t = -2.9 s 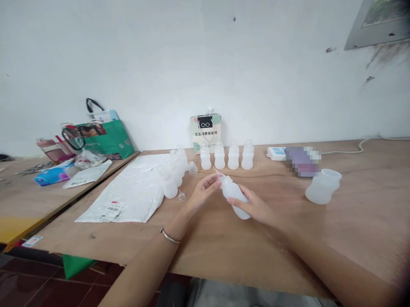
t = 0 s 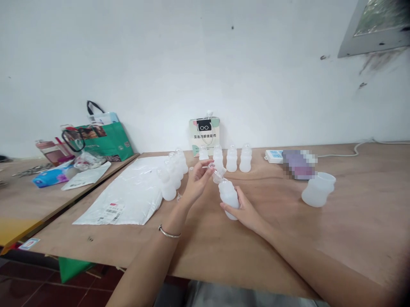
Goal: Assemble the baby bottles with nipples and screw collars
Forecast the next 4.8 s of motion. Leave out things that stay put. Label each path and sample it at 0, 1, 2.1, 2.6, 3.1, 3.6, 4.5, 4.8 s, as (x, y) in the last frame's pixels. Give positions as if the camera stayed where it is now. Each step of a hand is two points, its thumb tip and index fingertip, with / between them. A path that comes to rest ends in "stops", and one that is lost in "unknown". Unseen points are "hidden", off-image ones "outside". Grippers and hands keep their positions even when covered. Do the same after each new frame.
frosted baby bottle: (229, 200) (232, 201) (263, 157) (261, 162) stops
screw collar with nipple: (225, 186) (229, 187) (264, 150) stops
translucent screw collar: (218, 178) (218, 178) (218, 178) (218, 178) (217, 180) (221, 193) (225, 187) (223, 185)
clear silicone nipple: (181, 198) (181, 198) (181, 198) (181, 198) hidden hidden (224, 186) (222, 184)
clear dome bottle cap: (217, 171) (227, 180) (265, 146) stops
left hand: (216, 167)/(216, 161) (227, 183)/(231, 171) (223, 185)/(224, 174) (212, 181)/(212, 177) (195, 189)/(199, 189) (183, 197)/(188, 196) (230, 196)/(228, 186) (227, 191)/(226, 184)
right hand: (224, 202)/(227, 190) (225, 200)/(231, 196) (256, 160)/(271, 155) (221, 185)/(219, 174) (217, 183)/(217, 183) (228, 187)/(224, 190) (230, 184)/(224, 181) (227, 186)/(226, 183)

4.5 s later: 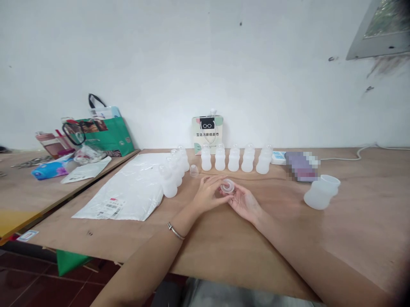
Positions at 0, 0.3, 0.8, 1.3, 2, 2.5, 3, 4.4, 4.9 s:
frosted baby bottle: (321, 193) (321, 193) (321, 193) (321, 193) (321, 193) (321, 193) (292, 183) (245, 195) (241, 197)
translucent screw collar: (227, 187) (225, 184) (225, 188) (224, 187) (224, 188) (222, 188) (220, 182) (231, 180) (230, 183)
clear silicone nipple: (226, 186) (224, 183) (225, 187) (224, 186) (228, 187) (223, 183) (224, 181) (227, 174) (224, 178)
left hand: (231, 196)/(229, 186) (229, 191)/(228, 184) (229, 196)/(229, 179) (230, 193)/(228, 182) (227, 197)/(225, 183) (225, 193)/(225, 183) (225, 184)/(223, 180) (224, 182)/(218, 173) (225, 182)/(216, 172)
right hand: (231, 184)/(225, 181) (229, 186)/(227, 183) (226, 191)/(227, 188) (225, 192)/(227, 190) (230, 184)/(231, 186) (331, 185)/(373, 175) (279, 189)/(285, 181) (241, 199)/(237, 187) (241, 201)/(238, 188)

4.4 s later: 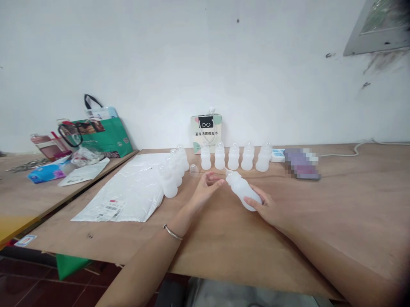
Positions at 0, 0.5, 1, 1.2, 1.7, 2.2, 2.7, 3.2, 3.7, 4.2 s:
frosted baby bottle: (246, 194) (243, 196) (243, 201) (243, 208) (239, 204) (234, 200) (235, 199) (235, 199) (235, 197) (229, 175)
translucent screw collar: (233, 179) (231, 182) (230, 185) (229, 189) (227, 183) (234, 185) (235, 186) (235, 186) (236, 185) (229, 167)
clear silicone nipple: (227, 172) (225, 177) (223, 179) (221, 182) (223, 176) (233, 175) (236, 177) (236, 177) (236, 178) (229, 161)
clear dome bottle cap: (193, 171) (193, 171) (193, 171) (193, 171) (193, 171) (193, 166) (227, 168) (237, 179) (237, 180) (229, 162)
left hand: (225, 180)/(219, 172) (226, 181)/(216, 170) (234, 185)/(234, 183) (232, 181)/(234, 185) (209, 171)/(224, 167) (201, 170)/(197, 163) (231, 175)/(224, 157) (236, 184)/(239, 177) (236, 188)/(237, 174) (230, 181)/(227, 169)
right hand: (243, 198)/(238, 185) (242, 199)/(239, 187) (241, 202)/(234, 196) (243, 199)/(237, 212) (242, 199)/(232, 204) (233, 206)/(234, 195) (232, 206)/(234, 193) (231, 205)/(233, 193) (232, 206)/(232, 191) (227, 183)/(228, 175)

